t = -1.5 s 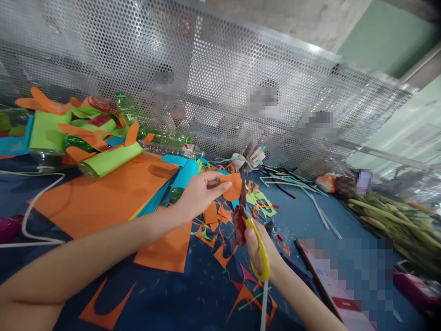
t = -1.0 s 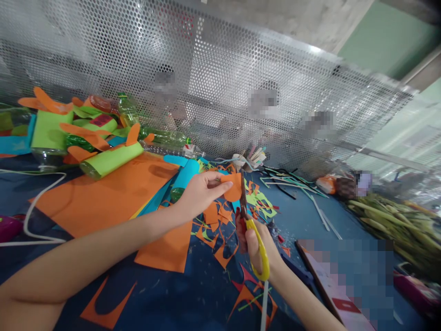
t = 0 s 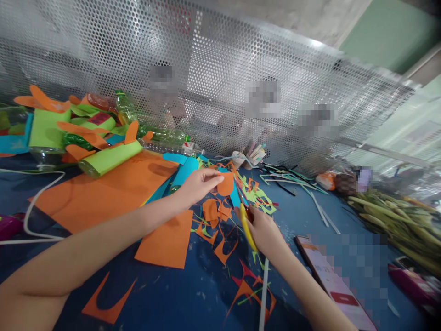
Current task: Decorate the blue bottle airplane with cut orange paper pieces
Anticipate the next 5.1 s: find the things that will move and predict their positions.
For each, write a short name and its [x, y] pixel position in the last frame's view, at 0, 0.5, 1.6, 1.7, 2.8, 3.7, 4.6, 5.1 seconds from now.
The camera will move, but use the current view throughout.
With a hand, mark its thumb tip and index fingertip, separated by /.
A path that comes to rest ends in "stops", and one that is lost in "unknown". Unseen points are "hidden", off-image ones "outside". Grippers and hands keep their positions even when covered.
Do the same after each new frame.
red and yellow handled scissors: [243, 210] [237, 220] [232, 215] stops
rounded orange paper piece: [225, 184] [222, 209] [215, 213] [213, 214] [209, 219] stops
rounded orange paper piece: [210, 210] [210, 210] [217, 228] [216, 230] [209, 227] [205, 223] stops
left hand: [226, 179]/[229, 183] [220, 207]/[221, 204] [213, 220]/[218, 201] [212, 222]/[217, 205] [209, 224]/[197, 234] [208, 229]/[198, 233] [205, 235]/[198, 233] [205, 235]/[197, 232]
right hand: [239, 212]/[245, 223] [242, 219]/[247, 229] [226, 227]/[226, 223] [225, 229]/[226, 225] [226, 242]/[214, 244] [224, 249]/[213, 241] [228, 255]/[212, 246] [228, 254]/[212, 245]

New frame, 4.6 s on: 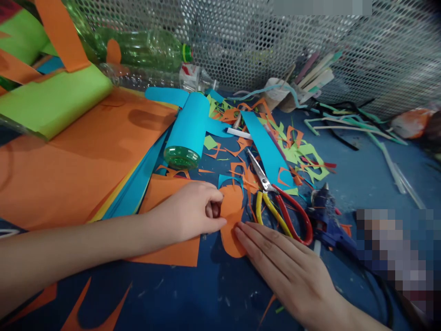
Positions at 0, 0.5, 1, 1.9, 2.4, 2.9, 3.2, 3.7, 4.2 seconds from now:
red and yellow handled scissors: [269, 190] [269, 190] [269, 190] [269, 190] [269, 190] [272, 193] [277, 190] [334, 218] [320, 274]
rounded orange paper piece: [232, 200] [232, 201] [233, 201] [233, 205] [226, 247] stops
rounded orange paper piece: [234, 239] [233, 240] [234, 238] [237, 253] [260, 265] [240, 211] [239, 208] [243, 203] [245, 188]
left hand: [223, 221]/[213, 220] [223, 221]/[212, 218] [223, 219]/[215, 218] [230, 215]/[226, 205] [260, 237]/[248, 236] [245, 208]/[234, 193] [245, 215]/[235, 208] [254, 206]/[247, 205] [260, 198]/[243, 191]
right hand: [264, 258]/[235, 239] [265, 259]/[236, 237] [252, 248]/[234, 230] [258, 256]/[237, 243] [280, 253]/[260, 239] [271, 209]/[285, 206] [280, 206]/[289, 209] [357, 270]/[280, 221] unknown

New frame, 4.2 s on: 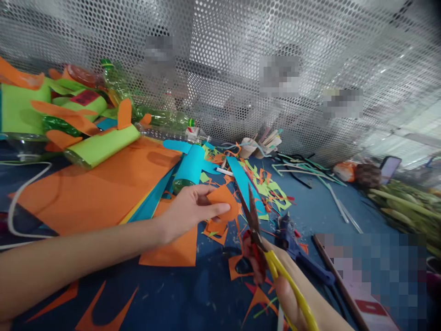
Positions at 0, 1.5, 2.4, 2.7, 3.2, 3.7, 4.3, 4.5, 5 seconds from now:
red and yellow handled scissors: [258, 245] [253, 246] [250, 246] [247, 247] [249, 248] [248, 219] [240, 210] [242, 210] [244, 210]
rounded orange paper piece: [216, 228] [216, 228] [216, 228] [216, 228] [216, 228] [216, 228] [216, 228] [216, 228] [240, 230]
rounded orange paper piece: [225, 203] [227, 210] [225, 209] [225, 209] [229, 222] [227, 214] [219, 214] [220, 217] [221, 222]
left hand: [231, 207]/[224, 206] [233, 217]/[231, 212] [231, 205]/[226, 214] [231, 206]/[228, 214] [236, 219]/[233, 225] [228, 210]/[228, 218] [217, 203]/[217, 206] [222, 210]/[221, 212] [221, 230]/[227, 200]
right hand: [279, 286]/[245, 255] [267, 290]/[255, 274] [258, 280]/[258, 275] [262, 291]/[250, 281] [269, 297]/[251, 280] [246, 229]/[245, 230] [241, 233]/[242, 235] [246, 230]/[245, 221] [242, 232]/[240, 229]

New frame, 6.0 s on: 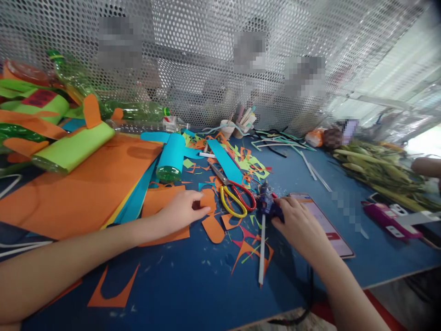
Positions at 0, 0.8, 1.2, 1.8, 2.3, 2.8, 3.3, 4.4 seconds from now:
blue hot glue gun: [269, 204] [252, 228] [242, 225] [240, 223] [239, 223] [240, 224] [239, 224] [245, 222]
right hand: [277, 214]/[274, 205] [240, 237]/[234, 229] [231, 232]/[226, 225] [230, 230]/[225, 225] [229, 231]/[225, 226] [233, 232]/[227, 230] [232, 231]/[226, 226] [241, 234]/[232, 230]

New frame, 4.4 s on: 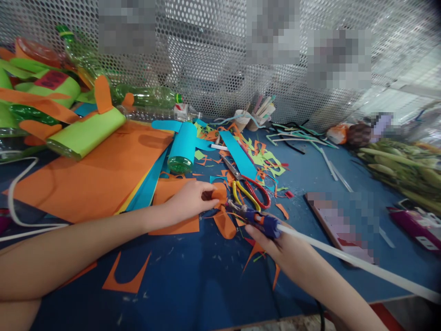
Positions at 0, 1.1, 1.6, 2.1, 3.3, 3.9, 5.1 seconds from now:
blue hot glue gun: [260, 221] [272, 225] [294, 207] [282, 200] stops
rounded orange paper piece: [225, 225] [225, 225] [225, 225] [225, 225] [233, 218] [236, 208] [223, 211]
left hand: [219, 201]/[211, 205] [218, 200]/[208, 204] [217, 193]/[203, 197] [217, 193]/[206, 200] [216, 192]/[206, 200] [215, 192]/[208, 200] [216, 195]/[212, 200]
right hand: [256, 233]/[245, 227] [259, 230]/[255, 215] [295, 215]/[294, 205] [250, 222]/[243, 213] [249, 224]/[226, 210] [240, 207]/[230, 203] [234, 213]/[222, 207]

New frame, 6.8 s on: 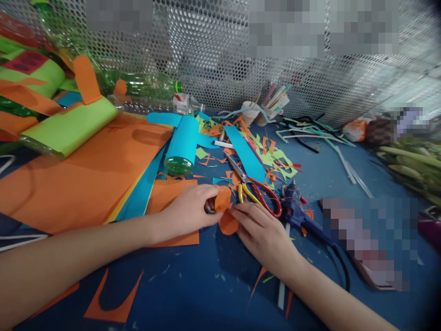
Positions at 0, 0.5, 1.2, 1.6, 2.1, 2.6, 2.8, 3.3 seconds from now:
rounded orange paper piece: [223, 200] [227, 210] [229, 207] [229, 216] [228, 213] [228, 202] stops
left hand: [220, 212]/[218, 208] [218, 215]/[227, 207] [215, 211]/[221, 210] [215, 211]/[223, 213] [217, 211]/[220, 217] [218, 208]/[220, 212] stops
right hand: [237, 223]/[226, 213] [242, 212]/[236, 198] [238, 212]/[233, 210] [239, 214]/[231, 212] [237, 213]/[229, 214] [237, 209]/[235, 211] stops

